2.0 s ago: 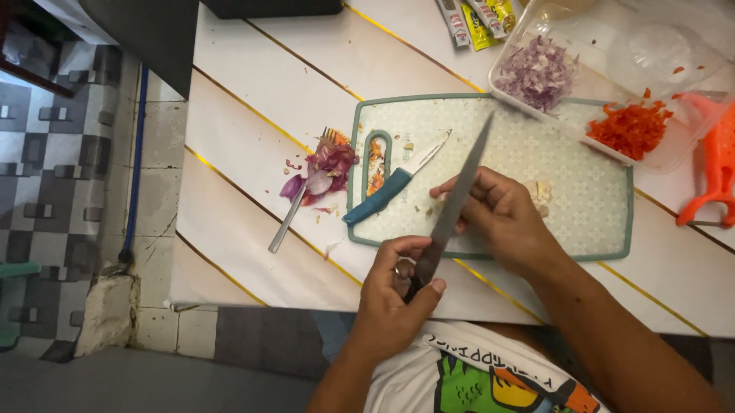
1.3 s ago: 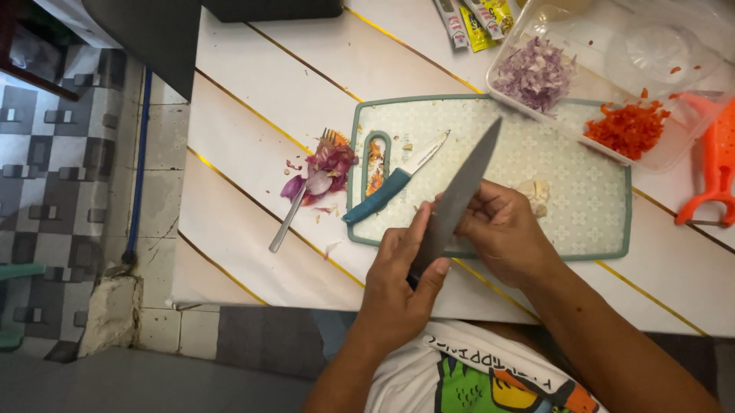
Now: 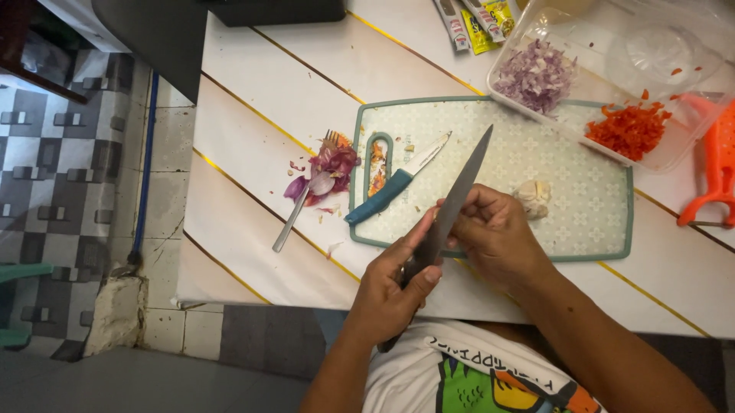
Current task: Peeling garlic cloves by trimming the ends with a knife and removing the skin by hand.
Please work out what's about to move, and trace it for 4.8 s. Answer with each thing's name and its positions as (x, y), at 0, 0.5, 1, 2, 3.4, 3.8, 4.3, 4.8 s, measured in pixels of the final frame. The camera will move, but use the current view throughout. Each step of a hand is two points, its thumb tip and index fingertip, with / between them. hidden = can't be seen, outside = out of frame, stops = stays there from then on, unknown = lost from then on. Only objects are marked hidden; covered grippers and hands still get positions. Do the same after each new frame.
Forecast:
large black-handled kitchen knife: (439, 233) (429, 232) (427, 233) (340, 219) (391, 233) (422, 240) (428, 245) (430, 245)
garlic clove: hidden (439, 223) (434, 220) (425, 213) (429, 210) (430, 215) (431, 221) (429, 221)
left hand: (439, 267)/(431, 208) (425, 268)/(428, 217) (426, 272)/(418, 220) (337, 230)/(339, 197) (389, 263)/(381, 210) (412, 273)/(409, 220) (421, 280)/(419, 224) (425, 280)/(419, 224)
right hand: (445, 217)/(444, 212) (447, 221)/(444, 214) (440, 227)/(427, 201) (434, 220)/(424, 195) (431, 221)/(421, 192) (440, 223)/(433, 205) (440, 231)/(431, 212) (437, 226)/(430, 214)

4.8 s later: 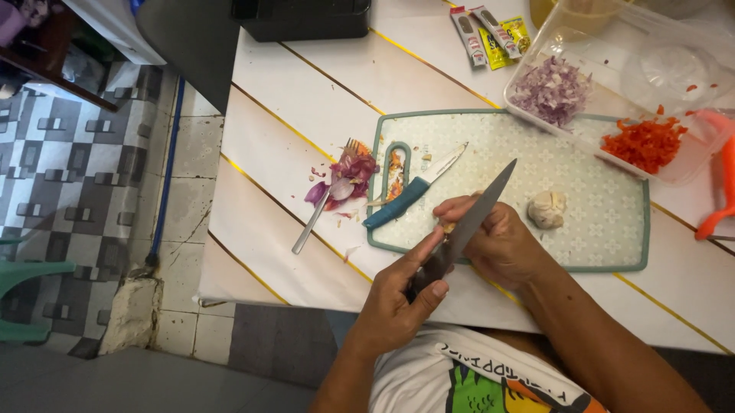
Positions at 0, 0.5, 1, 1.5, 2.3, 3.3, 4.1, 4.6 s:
large black-handled kitchen knife: (450, 249) (444, 248) (441, 247) (436, 248) (436, 249) (439, 258) (450, 267) (435, 254)
garlic clove: (448, 227) (441, 227) (440, 227) (439, 223) (447, 236) (453, 242) (468, 253) (450, 240)
left hand: (445, 282)/(439, 229) (440, 279)/(436, 227) (437, 276)/(433, 226) (438, 272)/(433, 223) (434, 283)/(433, 227) (432, 297)/(439, 239) (446, 307)/(451, 250) (433, 289)/(439, 237)
right hand: (456, 232)/(449, 220) (450, 233)/(440, 219) (448, 230)/(439, 214) (441, 233)/(442, 227) (456, 232)/(453, 226) (461, 233)/(459, 239) (473, 242)/(465, 239) (456, 233)/(454, 226)

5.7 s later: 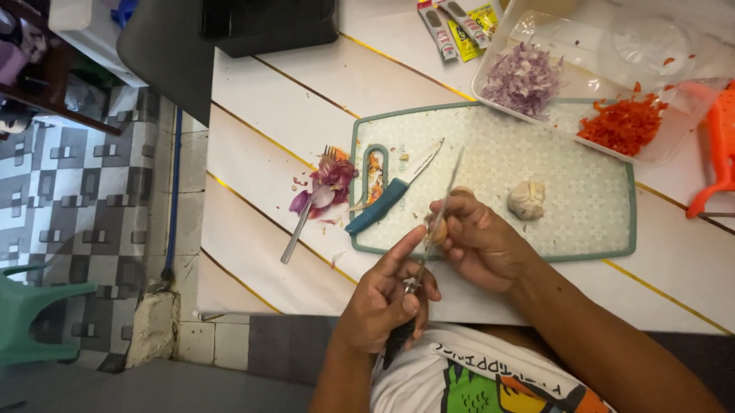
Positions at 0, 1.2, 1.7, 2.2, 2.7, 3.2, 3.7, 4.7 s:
large black-handled kitchen knife: (425, 254) (455, 260) (444, 248) (445, 241) (446, 229) (444, 229) (432, 232) (349, 233)
garlic clove: (439, 231) (443, 214) (441, 214) (434, 216) (434, 204) (432, 207) (424, 211) (425, 217)
left hand: (416, 301)/(419, 230) (456, 295)/(434, 222) (449, 279)/(430, 218) (450, 275)/(431, 222) (461, 260)/(433, 208) (454, 259)/(431, 208) (439, 263)/(418, 216) (350, 232)/(333, 201)
right hand: (448, 226)/(437, 210) (453, 215)/(430, 197) (451, 217)/(429, 196) (441, 221)/(422, 204) (447, 210)/(428, 191) (446, 207)/(422, 193) (437, 210)/(413, 201) (440, 213)/(420, 199)

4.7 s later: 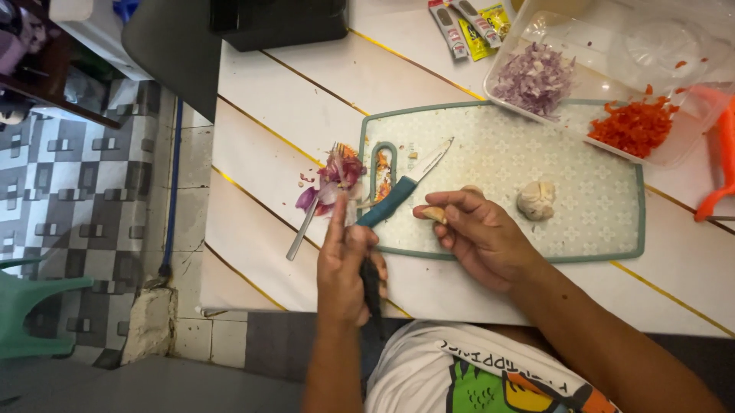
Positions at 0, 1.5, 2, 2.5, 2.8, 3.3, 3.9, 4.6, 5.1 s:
large black-handled kitchen knife: (357, 229) (401, 210) (329, 201) (331, 201) (365, 209) (391, 217) (434, 234) (430, 237) (417, 231)
garlic clove: (434, 215) (421, 234) (421, 233) (429, 224) (430, 231) (426, 226) (427, 215) (423, 219) (429, 237)
left hand: (358, 229)/(340, 198) (421, 233)/(397, 194) (363, 221)/(339, 190) (355, 225)/(332, 189) (394, 239)/(364, 203) (412, 251)/(386, 208) (431, 271)/(418, 223) (430, 269)/(416, 218) (421, 262)/(406, 212)
right hand: (449, 211)/(428, 197) (428, 233)/(416, 222) (431, 234)/(415, 216) (433, 230)/(423, 213) (429, 239)/(431, 215) (421, 237)/(417, 219) (434, 226)/(427, 209) (430, 229)/(419, 216) (421, 238)/(419, 231)

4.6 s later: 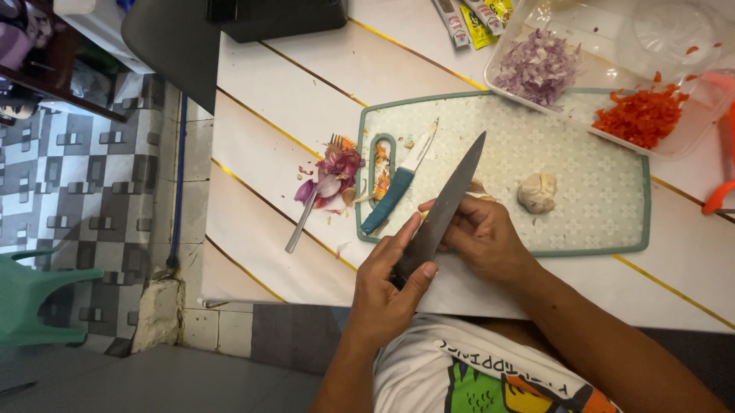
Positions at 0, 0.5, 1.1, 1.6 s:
large black-handled kitchen knife: (431, 233) (418, 227) (369, 222) (391, 226)
garlic clove: (424, 215) (430, 233) (465, 197) (492, 161)
left hand: (430, 265)/(417, 213) (421, 259)/(406, 207) (388, 249)/(357, 208) (400, 254)/(378, 211)
right hand: (431, 225)/(420, 211) (421, 234)/(420, 226) (461, 201)/(459, 182) (516, 174)/(490, 155)

